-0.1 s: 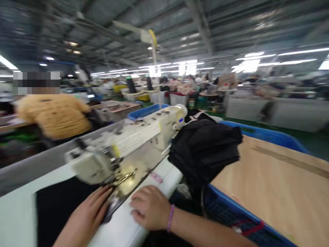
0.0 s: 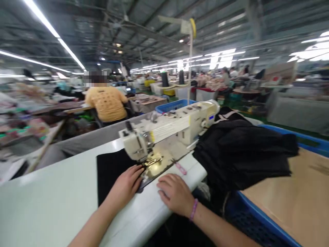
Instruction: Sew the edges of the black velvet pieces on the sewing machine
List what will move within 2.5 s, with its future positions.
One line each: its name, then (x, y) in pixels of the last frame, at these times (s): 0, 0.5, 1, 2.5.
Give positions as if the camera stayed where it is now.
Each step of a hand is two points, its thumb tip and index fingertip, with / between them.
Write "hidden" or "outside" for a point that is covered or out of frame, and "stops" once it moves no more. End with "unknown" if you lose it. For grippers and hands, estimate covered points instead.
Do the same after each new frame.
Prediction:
black velvet piece: (114, 172) (111, 174) (109, 172) (107, 175)
left hand: (140, 180)/(143, 172) (139, 181)/(142, 173) (140, 180)/(142, 171) (132, 182)/(135, 178)
right hand: (158, 193)/(156, 189) (160, 193)/(154, 191) (160, 193)/(155, 191) (148, 186)/(143, 184)

